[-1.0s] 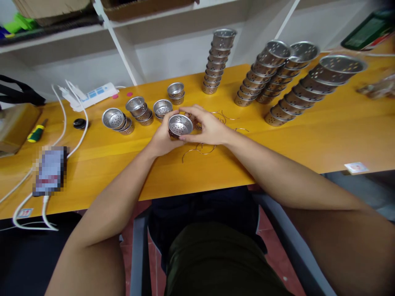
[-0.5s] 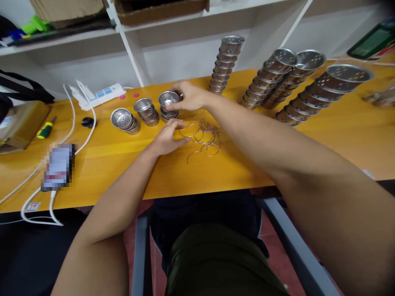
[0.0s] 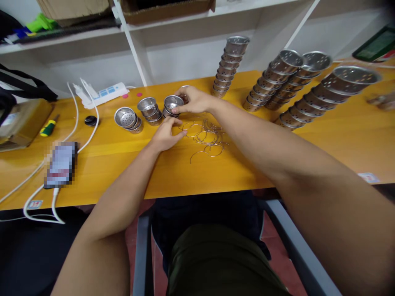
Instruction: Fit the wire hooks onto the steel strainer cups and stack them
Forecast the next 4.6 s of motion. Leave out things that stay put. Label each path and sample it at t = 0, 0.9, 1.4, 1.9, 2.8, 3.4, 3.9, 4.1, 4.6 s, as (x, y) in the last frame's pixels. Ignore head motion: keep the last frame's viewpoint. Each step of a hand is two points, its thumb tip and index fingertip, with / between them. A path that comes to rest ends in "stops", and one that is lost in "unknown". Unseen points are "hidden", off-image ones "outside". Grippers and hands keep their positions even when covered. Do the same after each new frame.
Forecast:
steel strainer cup: (184, 89) (184, 89) (184, 89) (184, 89) (184, 89) (184, 89) (188, 92) (196, 87) (190, 127)
left hand: (183, 132)/(181, 125) (179, 126)/(169, 114) (183, 129)/(170, 107) unknown
right hand: (170, 116)/(173, 104) (170, 118)/(167, 101) (172, 120)/(160, 97) (173, 123)/(161, 100) (174, 115)/(176, 113) (172, 112)/(174, 104) (185, 102)/(186, 101) (196, 99)/(194, 99) (202, 138)/(194, 134)

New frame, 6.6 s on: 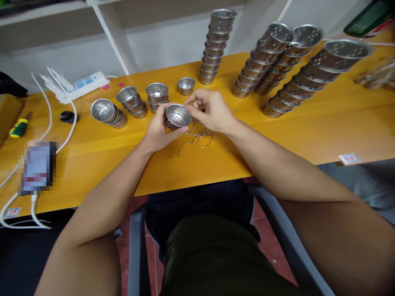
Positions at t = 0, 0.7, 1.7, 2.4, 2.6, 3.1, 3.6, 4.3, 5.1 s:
steel strainer cup: (178, 117) (180, 119) (175, 120) (172, 115) (170, 115) (177, 101) (157, 90) (156, 88) (157, 91)
curved wire hook: (187, 109) (183, 115) (178, 120) (180, 113) hidden hidden hidden hidden hidden
left hand: (189, 131)/(177, 107) (190, 136)/(181, 109) (189, 134)/(178, 113) (188, 129)/(172, 105) (185, 128)/(170, 104) (182, 128)/(168, 107) (169, 119)/(153, 103) (168, 119)/(152, 95) (167, 110)/(155, 102)
right hand: (176, 108)/(181, 107) (174, 114)/(185, 112) (180, 126)/(185, 119) (179, 123)/(181, 111) (177, 128)/(175, 121) (177, 118)/(180, 104) (154, 100)/(160, 83) (154, 102)/(153, 81) (157, 109)/(149, 83)

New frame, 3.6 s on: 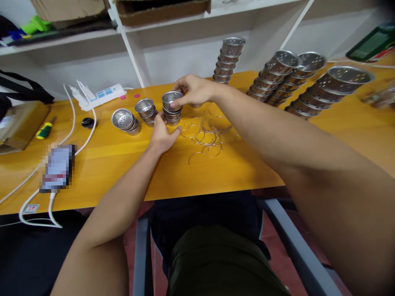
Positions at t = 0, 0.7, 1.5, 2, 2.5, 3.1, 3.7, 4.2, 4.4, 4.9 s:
left hand: (180, 128)/(166, 112) (178, 127)/(165, 105) (178, 120)/(168, 112) unknown
right hand: (169, 110)/(175, 96) (169, 112)/(168, 93) (171, 118)/(165, 95) (169, 118)/(160, 98) (170, 125)/(164, 92) (172, 129)/(161, 95) (169, 115)/(162, 94) (170, 120)/(159, 94) (170, 121)/(158, 96) (171, 126)/(163, 87)

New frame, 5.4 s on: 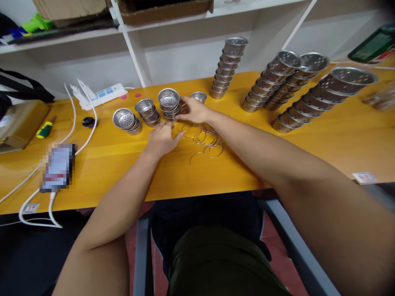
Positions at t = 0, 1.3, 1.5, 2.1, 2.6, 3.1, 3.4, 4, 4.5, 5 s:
steel strainer cup: (198, 97) (181, 122) (181, 122) (183, 123) (182, 122) (186, 124) (189, 126) (191, 127) (189, 130) (188, 129)
curved wire hook: hidden (216, 126) (216, 125) (213, 118) (209, 117) (198, 117) (196, 119) (193, 122) (194, 129) (191, 130)
left hand: (179, 134)/(173, 129) (188, 133)/(178, 110) (188, 132)/(178, 109) (190, 133)/(179, 111) (192, 133)/(179, 110) (194, 136)/(183, 114) (197, 140)/(186, 116) (204, 138)/(188, 118) (200, 142)/(189, 121) (201, 140)/(189, 121)
right hand: (171, 121)/(169, 104) (219, 125)/(218, 123) (222, 130)/(222, 133) (213, 125)/(213, 123) (210, 122)/(210, 120) (195, 115)/(196, 116) (190, 120)/(194, 122) (191, 123)/(189, 117) (195, 135)/(197, 128) (192, 138)/(194, 131)

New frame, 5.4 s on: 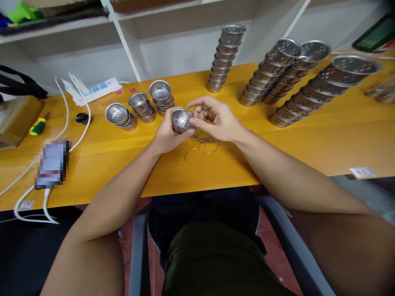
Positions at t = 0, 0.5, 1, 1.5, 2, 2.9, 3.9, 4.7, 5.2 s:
steel strainer cup: (182, 120) (179, 118) (187, 98) (182, 100) stops
steel strainer cup: (233, 33) (233, 33) (233, 33) (233, 33) (228, 30) hidden (185, 119) (173, 109) (177, 110)
nested steel strainer cups: hidden hidden (229, 44) (229, 44) (224, 45) hidden (178, 129) (164, 122) (167, 124)
curved wire hook: hidden hidden hidden hidden hidden hidden (213, 108) (212, 107) (213, 93)
left hand: (195, 133)/(182, 111) (194, 134)/(179, 106) (184, 132)/(178, 120) (183, 132)/(178, 120) (182, 133)/(177, 122) (182, 133)/(178, 122) (194, 135)/(190, 115) (182, 125)/(169, 101) (186, 128)/(175, 99)
right hand: (185, 124)/(186, 115) (180, 137)/(177, 108) (186, 109)/(187, 98) (195, 91)/(198, 74) (215, 46)/(229, 29) unknown

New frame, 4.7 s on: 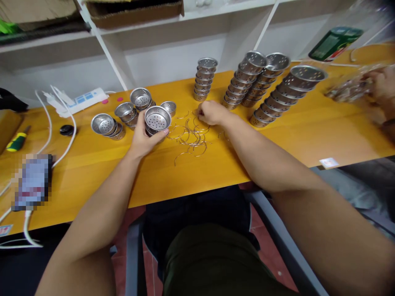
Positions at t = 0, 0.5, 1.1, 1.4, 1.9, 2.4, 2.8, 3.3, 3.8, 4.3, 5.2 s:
steel strainer cup: (157, 119) (162, 120) (167, 120) (168, 125) (168, 125) (171, 129) (166, 128) (166, 127) (166, 126) (163, 125) (168, 103)
nested steel strainer cups: (152, 131) (155, 132) (156, 131) (158, 134) (162, 137) (165, 136) (160, 136) (161, 137) (161, 136) (159, 135) (160, 127)
curved wire hook: (197, 113) (197, 100) (179, 113) (176, 118) (175, 117) (173, 126) (171, 129) (169, 128) (171, 123) hidden hidden
left hand: (169, 133)/(156, 110) (173, 135)/(161, 108) (173, 139)/(162, 116) (174, 141)/(168, 118) (181, 143)/(168, 118) (188, 141)/(169, 122) (179, 139)/(168, 126) (180, 138)/(169, 124) (179, 138)/(167, 122) (179, 138)/(164, 119) (171, 136)/(154, 112)
right hand: (196, 117)/(196, 117) (197, 105)/(194, 100) (171, 115)/(177, 114) (169, 121)/(175, 118) (170, 122)/(173, 117) (174, 126)/(173, 123) (171, 136)/(175, 129) (168, 133)/(175, 128) (170, 130)/(172, 123) (167, 138)/(165, 124) (164, 112)/(166, 105)

